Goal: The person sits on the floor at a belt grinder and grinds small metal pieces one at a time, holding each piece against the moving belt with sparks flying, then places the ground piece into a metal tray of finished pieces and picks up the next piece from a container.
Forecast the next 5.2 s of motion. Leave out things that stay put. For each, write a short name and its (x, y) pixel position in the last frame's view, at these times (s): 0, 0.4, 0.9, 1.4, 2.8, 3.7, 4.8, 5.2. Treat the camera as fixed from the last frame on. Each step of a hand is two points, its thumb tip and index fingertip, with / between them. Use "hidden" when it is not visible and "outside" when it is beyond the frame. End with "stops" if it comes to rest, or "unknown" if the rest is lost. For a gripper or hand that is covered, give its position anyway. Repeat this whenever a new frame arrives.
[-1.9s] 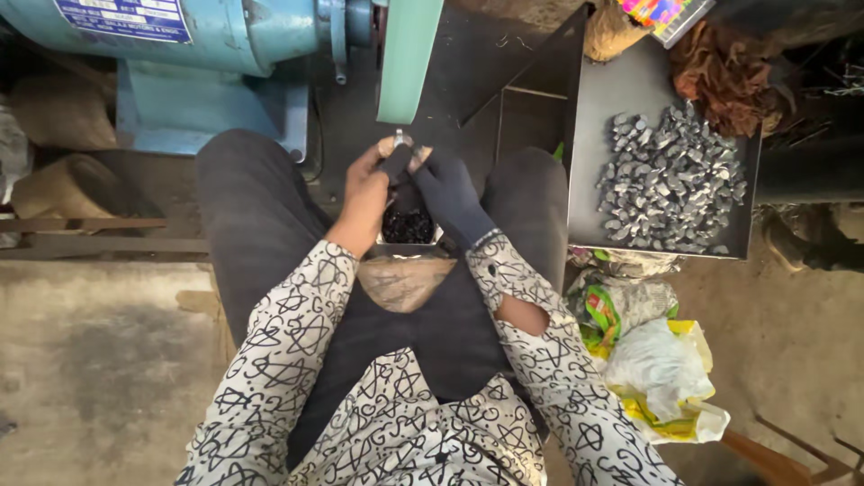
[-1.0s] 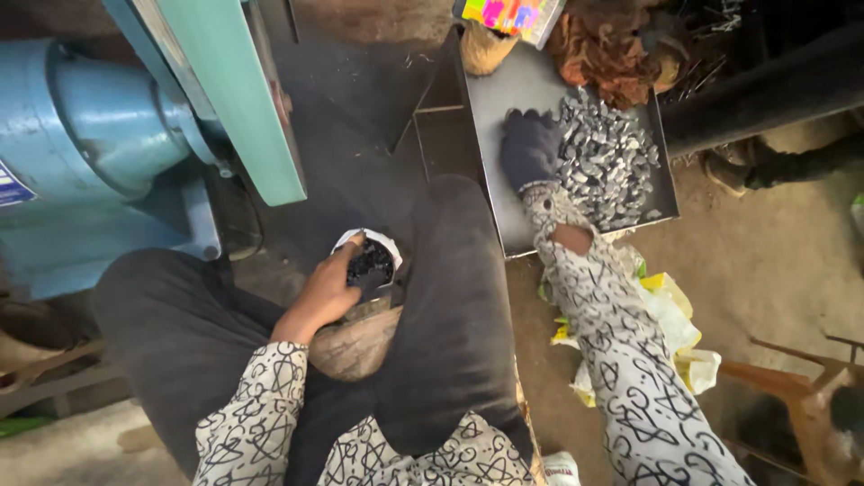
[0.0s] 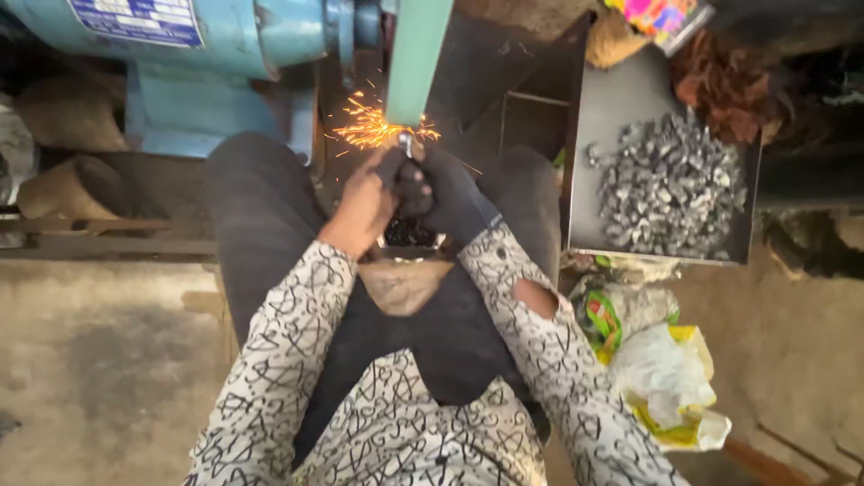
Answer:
small metal piece: (406, 140) (401, 150) (421, 126) (411, 160) hidden hidden hidden hidden
small metal piece: hidden hidden hidden hidden hidden (406, 131) (420, 125) (416, 160)
left hand: (393, 158)/(408, 149) (394, 165)/(403, 152) (412, 164)/(420, 136) (395, 154)/(404, 144) (415, 229)/(432, 183) (389, 141)/(407, 133) (396, 159)/(403, 133) (402, 169)/(415, 141)
right hand: (416, 147)/(411, 158) (413, 167)/(410, 162) (430, 130)/(421, 129) (406, 162)/(415, 150) (587, 148)/(613, 141) (411, 136)/(405, 149) (426, 132)/(417, 135) (426, 152)/(415, 165)

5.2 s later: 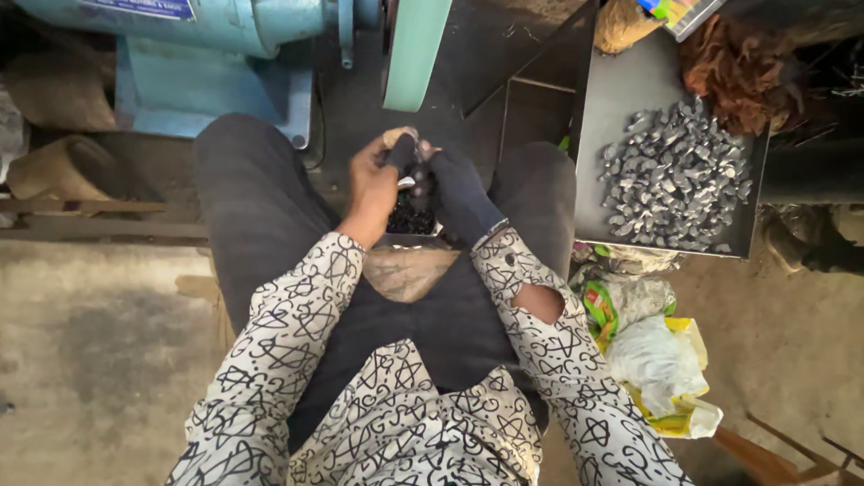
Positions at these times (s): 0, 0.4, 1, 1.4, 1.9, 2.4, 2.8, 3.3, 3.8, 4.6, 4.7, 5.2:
small metal piece: (416, 154) (405, 148) (435, 125) (405, 121) (425, 162) hidden hidden hidden hidden hidden hidden hidden
small metal piece: hidden hidden hidden hidden hidden hidden (389, 159) (403, 125) (410, 127) (415, 122) (418, 113) (404, 130)
left hand: (401, 163)/(415, 134) (394, 137)/(405, 133) (412, 148)/(425, 126) (397, 143)/(406, 129) (400, 183)/(413, 137) (413, 197)/(435, 160) (380, 146)/(388, 137) (395, 131)/(411, 131) (383, 151)/(392, 118) (395, 147)/(404, 120) (402, 143)/(411, 118) (397, 161)/(410, 130)
right hand: (426, 145)/(414, 158) (414, 150)/(409, 160) (445, 129)/(432, 131) (413, 140)/(400, 148) (436, 172)/(448, 150) (537, 128)/(546, 107) (399, 170)/(382, 173) (410, 133)/(405, 151) (419, 131)/(408, 140) (424, 121)/(417, 125) (428, 106)/(418, 110) (416, 153)/(408, 156)

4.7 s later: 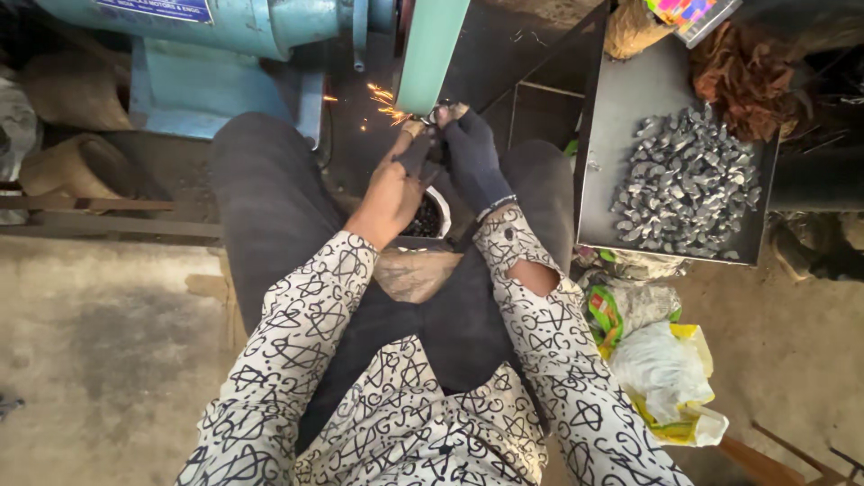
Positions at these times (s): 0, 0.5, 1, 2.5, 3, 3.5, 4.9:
small metal piece: (431, 117) (416, 134) (414, 129) hidden hidden hidden hidden
small metal piece: hidden hidden hidden (411, 123) (394, 173) (435, 133) (415, 129)
left hand: (414, 147)/(423, 123) (409, 165)/(422, 134) (399, 165)/(416, 133) (397, 136)/(414, 126) (393, 153)/(402, 142) (424, 149)/(432, 129) (415, 149)/(423, 140)
right hand: (441, 111)/(430, 115) (427, 157)/(419, 160) (418, 150)/(419, 143) (420, 126)/(414, 135) (403, 169)/(396, 165) (448, 132)/(437, 140) (420, 156)/(425, 154)

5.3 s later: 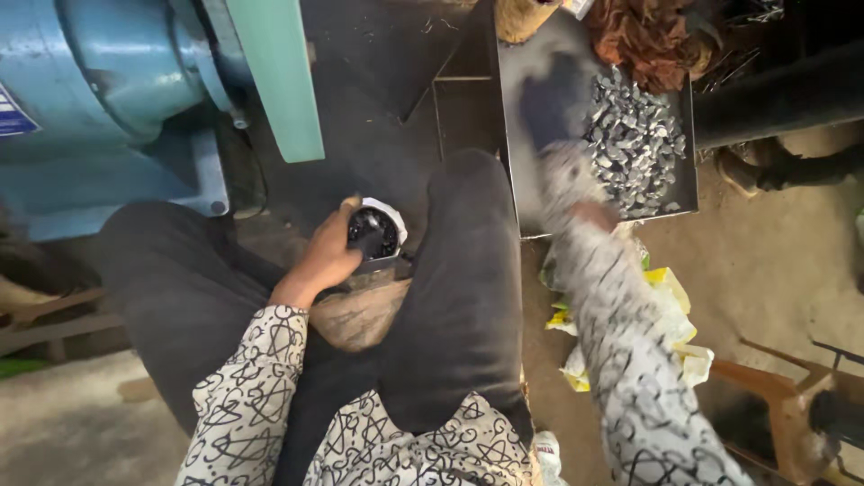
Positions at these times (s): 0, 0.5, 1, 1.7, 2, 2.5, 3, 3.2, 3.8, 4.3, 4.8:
small metal piece: hidden hidden (320, 213) (323, 172) (328, 198) (348, 159) (328, 153) (350, 151) (321, 155) hidden hidden
left hand: (354, 245)/(354, 197) (351, 232)/(359, 191) (310, 186)/(317, 178) (310, 192)/(321, 175) (302, 191)/(304, 169) (338, 188)/(341, 160) (320, 185)/(318, 156) (337, 188)/(338, 156) (320, 176)/(328, 166) (355, 244)/(357, 191) (347, 200)/(354, 183)
right hand: (517, 92)/(529, 76) (459, 123)/(466, 103) (333, 209)/(328, 222) (334, 185)/(332, 187) (331, 186)/(325, 192) (359, 158)/(349, 169) (332, 154)/(332, 157) (360, 148)/(351, 152) (331, 177)/(327, 182) (480, 114)/(504, 94) (412, 146)/(416, 123)

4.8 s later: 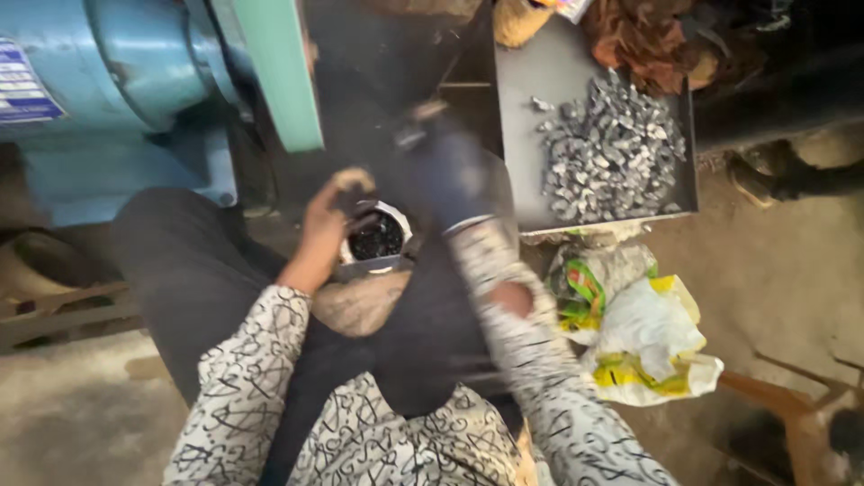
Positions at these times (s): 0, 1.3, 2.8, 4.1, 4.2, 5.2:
small metal piece: (409, 135) (329, 159) (345, 148) (357, 157) (349, 169) hidden
left hand: (352, 197)/(360, 181) (325, 181)/(335, 161) (346, 183)/(350, 151) (340, 181)/(346, 157) (340, 195)/(340, 160) (397, 281)/(427, 242)
right hand: (415, 145)/(419, 124) (339, 160)/(338, 171) (358, 143)/(349, 152) (366, 157)/(361, 162) (359, 178)/(362, 178) (527, 99)/(540, 89)

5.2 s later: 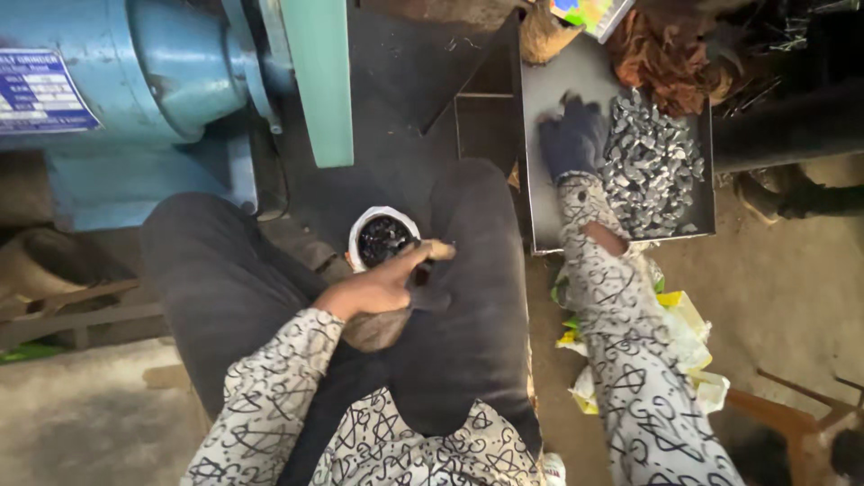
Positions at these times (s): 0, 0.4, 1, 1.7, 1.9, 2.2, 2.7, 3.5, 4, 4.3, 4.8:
small metal piece: hidden (384, 177) (349, 169) (352, 201) (364, 157) (369, 180) (364, 156) (347, 169) hidden hidden hidden
small metal piece: hidden hidden hidden hidden hidden hidden hidden hidden hidden (376, 186) (351, 170)
left hand: (415, 294)/(447, 256) (360, 207)/(358, 179) (339, 182)/(356, 181) (329, 197)/(330, 175) (360, 190)/(368, 166) (358, 189)/(360, 169) (356, 196)/(356, 164) (350, 185)/(354, 173) (377, 250)/(390, 212) (348, 204)/(349, 181) (338, 183)/(351, 175)
right hand: (549, 115)/(562, 105) (386, 180)/(390, 161) (358, 179)/(350, 188) (356, 197)/(351, 203) (371, 162)/(365, 171) (380, 176)/(370, 190) (375, 148)/(365, 150) (358, 192)/(363, 195) (545, 131)/(549, 112) (376, 190)/(371, 189) (357, 172)/(355, 186)

